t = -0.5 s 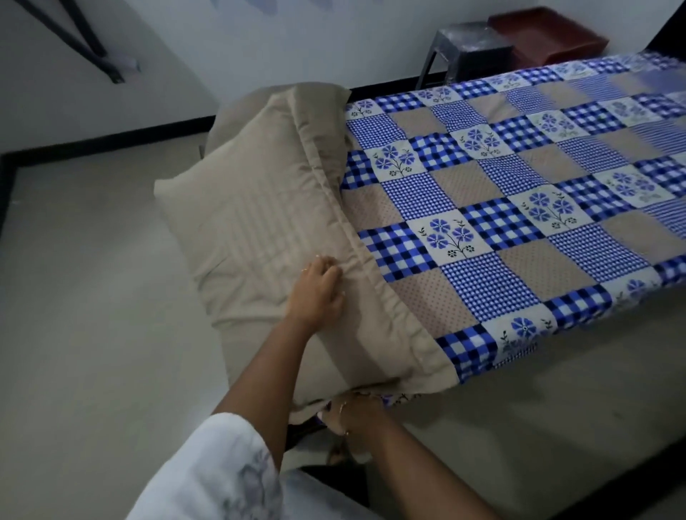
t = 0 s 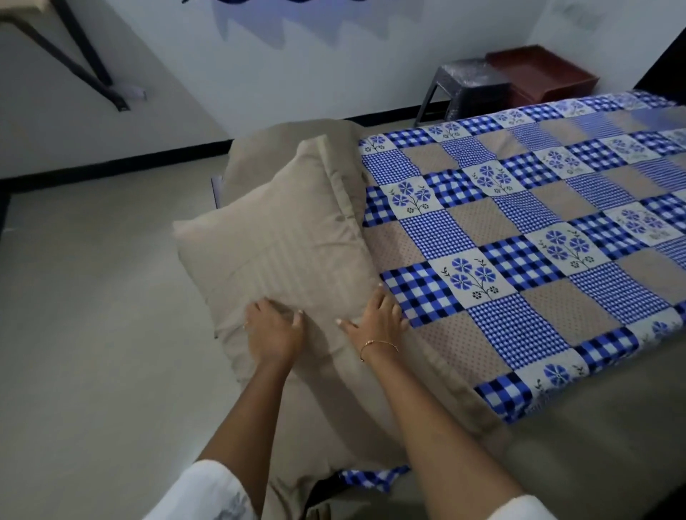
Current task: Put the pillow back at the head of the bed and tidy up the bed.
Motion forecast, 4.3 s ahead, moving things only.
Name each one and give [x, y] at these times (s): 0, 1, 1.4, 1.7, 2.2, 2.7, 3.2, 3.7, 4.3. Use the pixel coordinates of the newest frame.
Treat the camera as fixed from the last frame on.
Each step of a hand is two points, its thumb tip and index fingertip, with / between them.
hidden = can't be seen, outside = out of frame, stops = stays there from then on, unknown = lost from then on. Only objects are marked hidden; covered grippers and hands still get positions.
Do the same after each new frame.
beige pillow with flanged edge: [311, 306] [571, 182] outside outside outside outside outside outside outside
left hand: [298, 310]/[269, 307] [515, 160]/[461, 187] outside/[633, 150] outside outside outside outside outside [632, 189]/[615, 194]
right hand: [339, 316]/[383, 286] outside outside outside outside outside outside outside [635, 167]/[608, 164]

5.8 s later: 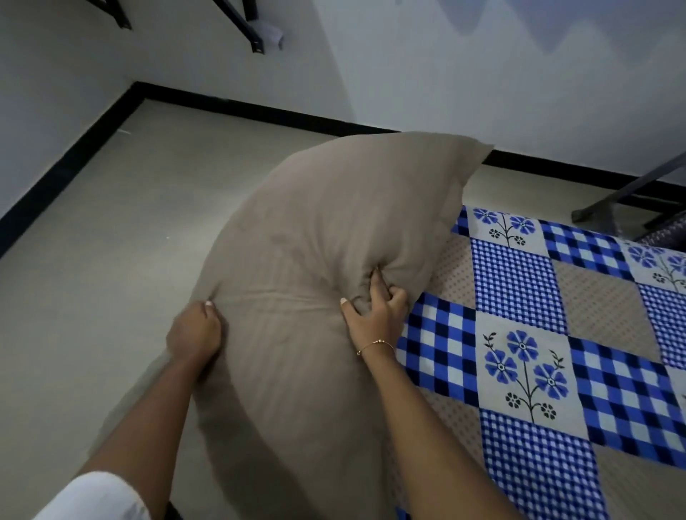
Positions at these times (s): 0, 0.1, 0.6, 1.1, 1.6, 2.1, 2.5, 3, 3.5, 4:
taupe pillow with loose case: [316, 306] [314, 311] [306, 370] hidden hidden hidden hidden outside outside outside
left hand: [204, 301]/[202, 315] [189, 292]/[193, 310] [89, 221]/[125, 231] unknown
right hand: [343, 297]/[376, 266] [348, 300]/[364, 267] [448, 222]/[426, 192] unknown

